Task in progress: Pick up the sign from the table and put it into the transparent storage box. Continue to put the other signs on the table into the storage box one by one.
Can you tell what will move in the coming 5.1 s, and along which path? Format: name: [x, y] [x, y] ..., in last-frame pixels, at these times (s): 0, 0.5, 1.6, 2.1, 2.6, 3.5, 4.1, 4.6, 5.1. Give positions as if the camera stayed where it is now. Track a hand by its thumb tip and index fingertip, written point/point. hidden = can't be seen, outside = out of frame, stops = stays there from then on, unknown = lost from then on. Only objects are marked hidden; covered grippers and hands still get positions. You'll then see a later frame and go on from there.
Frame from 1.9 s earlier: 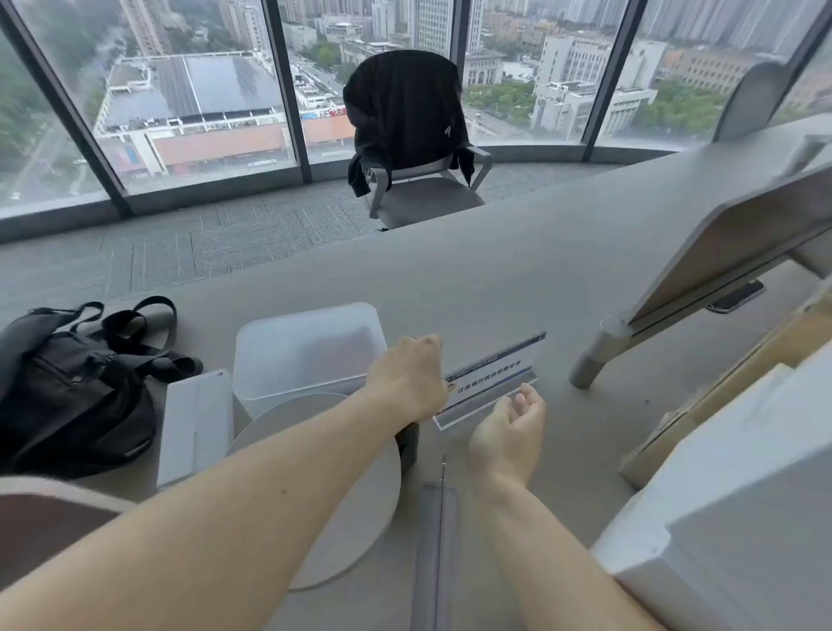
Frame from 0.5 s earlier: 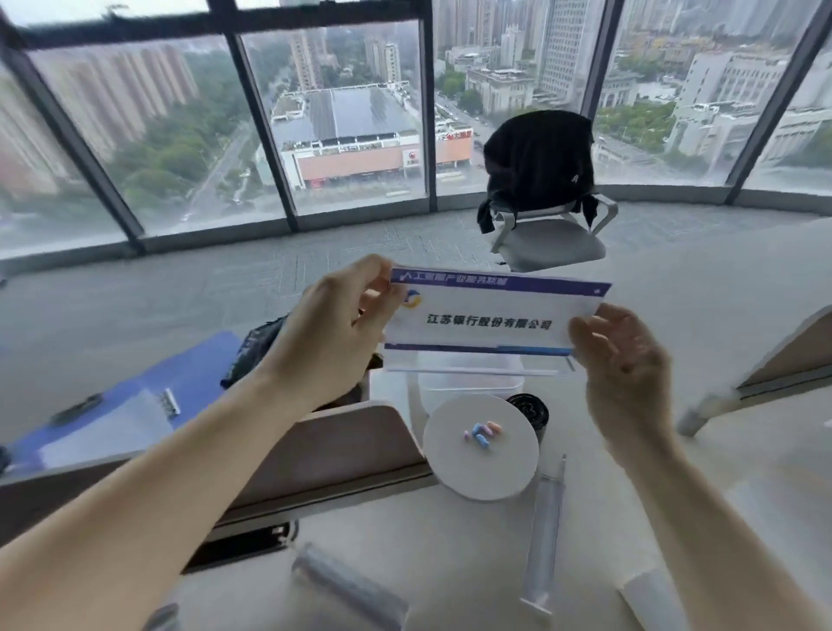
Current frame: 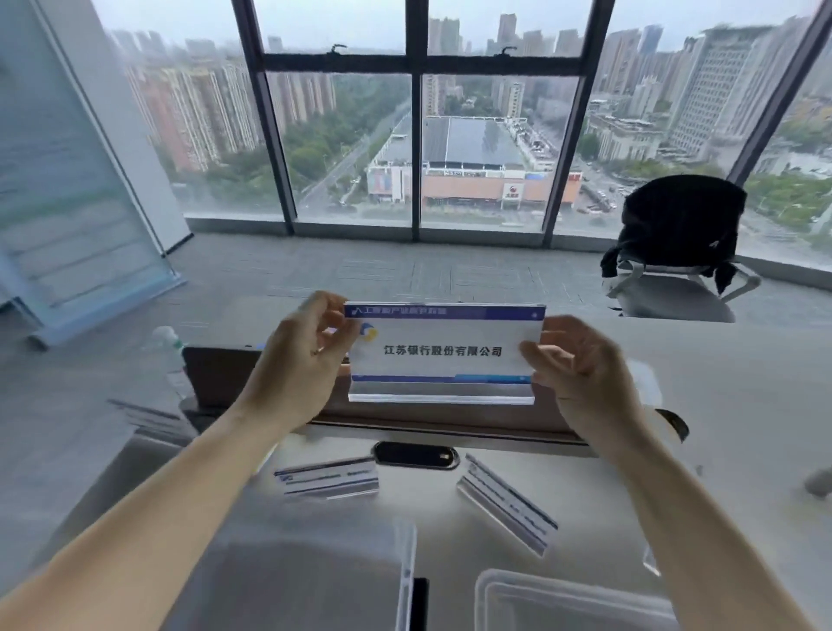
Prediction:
acrylic name sign (Bank of Jiangsu): [443, 351] [228, 530] [213, 556] [209, 559] [201, 571] stops
acrylic name sign (KPMG): [653, 557] [653, 557] [653, 557] [653, 557] [653, 557] [653, 557] [648, 520] [622, 513] [635, 505]
left hand: [357, 320]/[355, 316] [186, 514]/[194, 508] [150, 605]/[169, 592] [152, 614]/[165, 600] [346, 465]/[339, 415] [741, 570]/[666, 493] [636, 525]/[649, 523] [590, 490]/[598, 490] [598, 451]/[600, 466]
right hand: [521, 348]/[525, 338] [270, 482]/[257, 478] outside/[200, 625] outside/[201, 623] [393, 491]/[404, 464] [743, 487]/[739, 485] [712, 497]/[704, 482] [679, 503]/[677, 508] [720, 497]/[710, 501]

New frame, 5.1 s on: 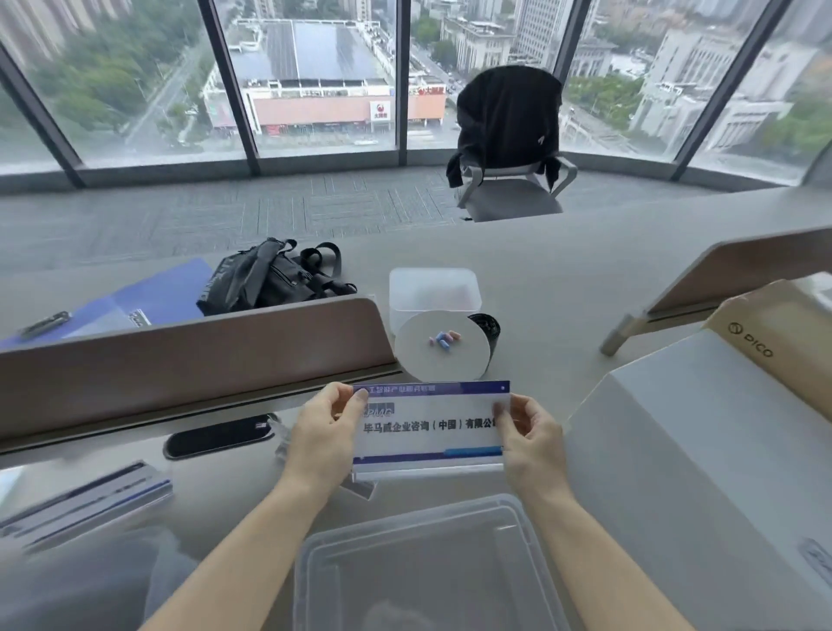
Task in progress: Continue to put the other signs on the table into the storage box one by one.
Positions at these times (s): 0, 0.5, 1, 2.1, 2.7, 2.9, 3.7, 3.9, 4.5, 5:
acrylic name sign (KPMG): [430, 425] outside outside outside outside outside outside stops
acrylic name sign (Beijing capital firm): [354, 484] [354, 484] [354, 484] [354, 484] [354, 484] [354, 484] [354, 484] [354, 484] [334, 462] [227, 396]
left hand: [365, 386]/[370, 402] outside outside outside outside outside [269, 446]/[253, 431] [278, 447]/[259, 430] [263, 436]/[268, 431] [84, 370]/[96, 375]
right hand: [496, 397]/[490, 403] outside outside outside outside outside [358, 475]/[383, 451] [350, 477]/[377, 454] [371, 466]/[380, 490] [270, 373]/[269, 372]

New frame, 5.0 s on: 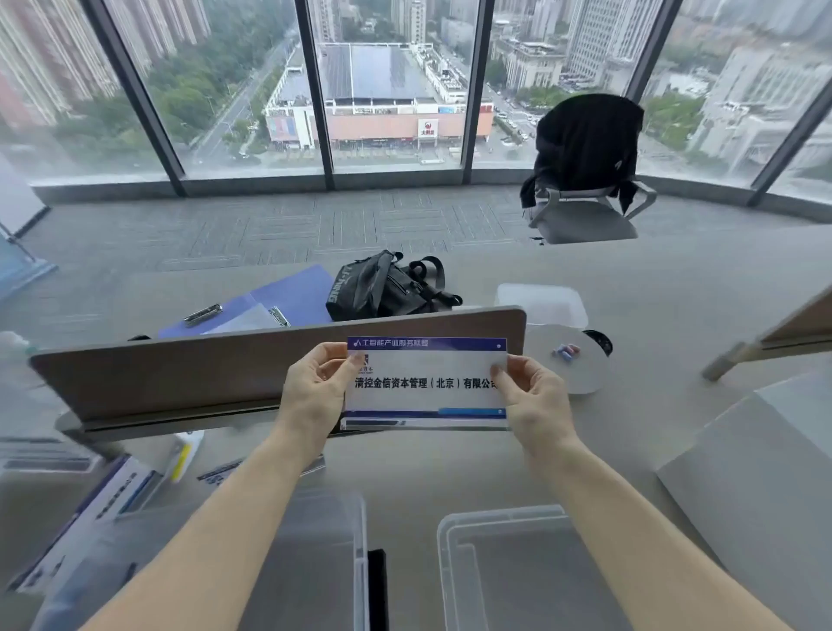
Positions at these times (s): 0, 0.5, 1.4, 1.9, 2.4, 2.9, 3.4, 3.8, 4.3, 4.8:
acrylic name sign (Beijing capital firm): [426, 383] [152, 545] [189, 626] [177, 612] [173, 626] stops
acrylic name sign (Suzhou accounting firm): [229, 471] [229, 471] [229, 471] [229, 471] [229, 471] [229, 471] [256, 469] [244, 457] [167, 429] outside
left hand: [368, 351]/[365, 355] [120, 537]/[138, 524] outside [176, 626]/outside [115, 533]/[120, 509] [146, 437]/[151, 445] [201, 493]/[212, 467] [190, 450]/[187, 460] [69, 429]/[68, 419] [134, 614]/outside
right hand: [490, 365]/[486, 364] [191, 449]/[171, 448] outside outside [200, 529]/[221, 493] [265, 405]/[279, 397] [297, 458]/[309, 436] [289, 432]/[295, 440] [222, 374]/[214, 389] [205, 524]/[230, 484]

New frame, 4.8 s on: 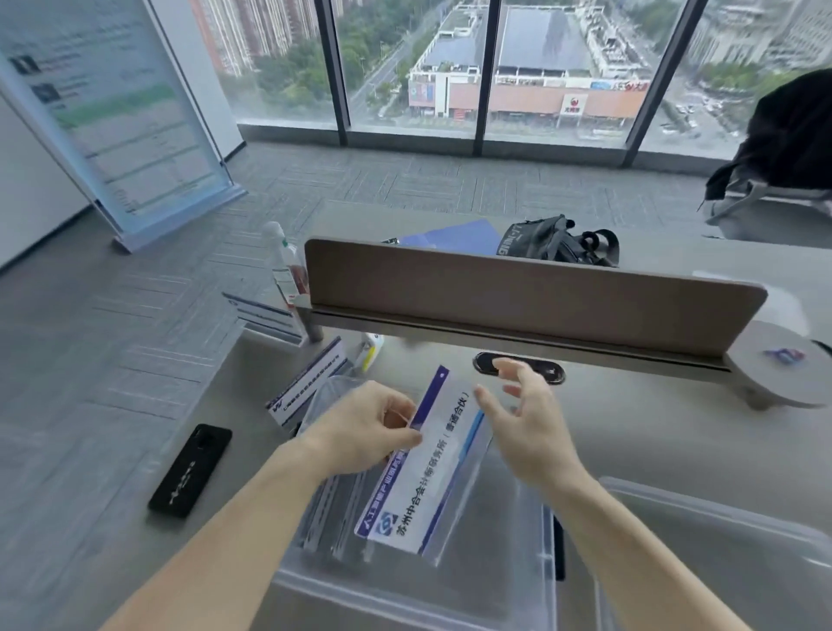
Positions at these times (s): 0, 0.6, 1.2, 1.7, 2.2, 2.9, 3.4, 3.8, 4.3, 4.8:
acrylic name sign (Suzhou accounting firm): [426, 466] [417, 507] [410, 499] [411, 498] [413, 461] stops
acrylic name sign (purple W logo): [308, 384] [308, 384] [308, 384] [308, 384] [308, 384] [319, 383] [272, 361] [285, 308] [432, 465] [444, 512]
left hand: [423, 437]/[423, 445] [418, 491]/[404, 501] [403, 483]/[399, 489] [415, 463]/[402, 462] [269, 350]/[261, 329] [282, 401]/[284, 388] [223, 354]/[222, 354] [217, 284]/[217, 268] [433, 416]/[437, 422] [442, 479]/[437, 494]
right hand: [475, 390]/[486, 368] [438, 511]/[432, 510] [416, 503]/[417, 500] [422, 481]/[423, 482] [354, 321]/[357, 306] [330, 357]/[320, 343] [289, 330]/[293, 327] [321, 259]/[320, 266] [474, 385]/[481, 375] [462, 499]/[470, 487]

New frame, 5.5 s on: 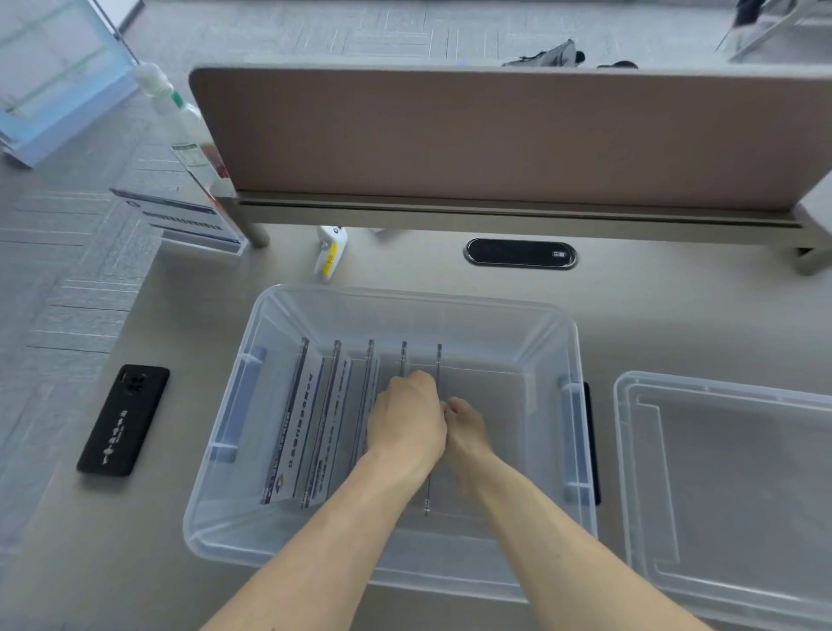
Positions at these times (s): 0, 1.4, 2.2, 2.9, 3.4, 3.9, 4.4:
acrylic name sign (round blue logo): [182, 221] [182, 221] [156, 235] [100, 140] [408, 246] [467, 416] [481, 425]
left hand: [424, 402]/[424, 406] [65, 206]/[62, 207] [107, 209]/[114, 217] [68, 129]/[74, 54] [367, 221]/[387, 203] [429, 382]/[449, 381] [476, 414]/[478, 408]
right hand: [441, 418]/[453, 413] [161, 212]/[198, 210] [195, 225]/[195, 229] [128, 18]/[121, 40] [516, 211]/[558, 205] [506, 415]/[508, 403] [494, 434]/[509, 417]

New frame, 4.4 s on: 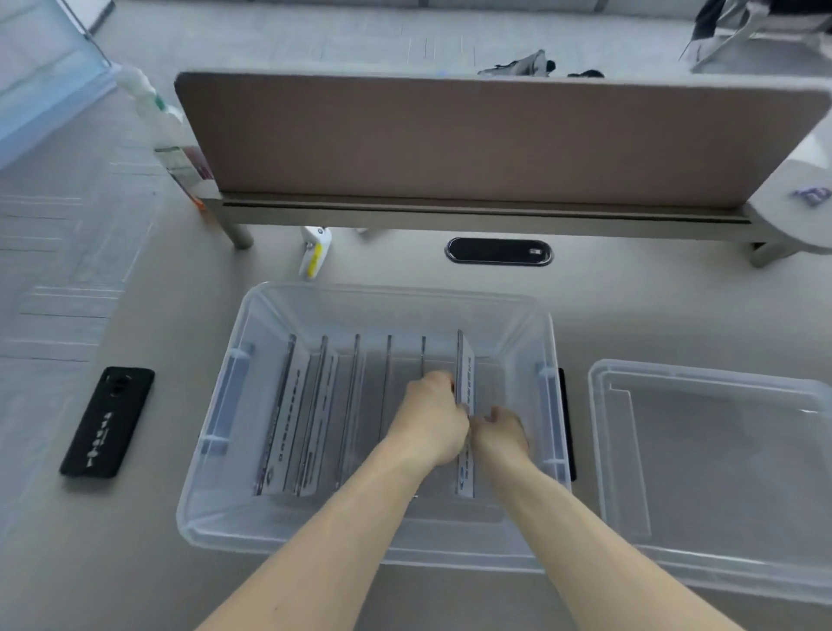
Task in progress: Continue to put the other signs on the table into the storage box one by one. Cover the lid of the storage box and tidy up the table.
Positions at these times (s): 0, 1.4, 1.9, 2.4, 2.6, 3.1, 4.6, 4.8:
transparent storage box lid: [722, 475] [722, 475] [722, 475] [745, 481] [727, 480] [802, 395] [401, 266] [383, 306]
left hand: [459, 402]/[461, 397] [537, 280]/[518, 266] [805, 371]/[730, 354] [636, 419]/[578, 404] [627, 421]/[599, 420] [675, 330]/[649, 305] [64, 245]/[40, 191] [75, 254]/[64, 213]
right hand: [477, 422]/[491, 407] [562, 307]/[570, 295] outside outside outside outside [727, 206]/[731, 164] [665, 240]/[681, 220]

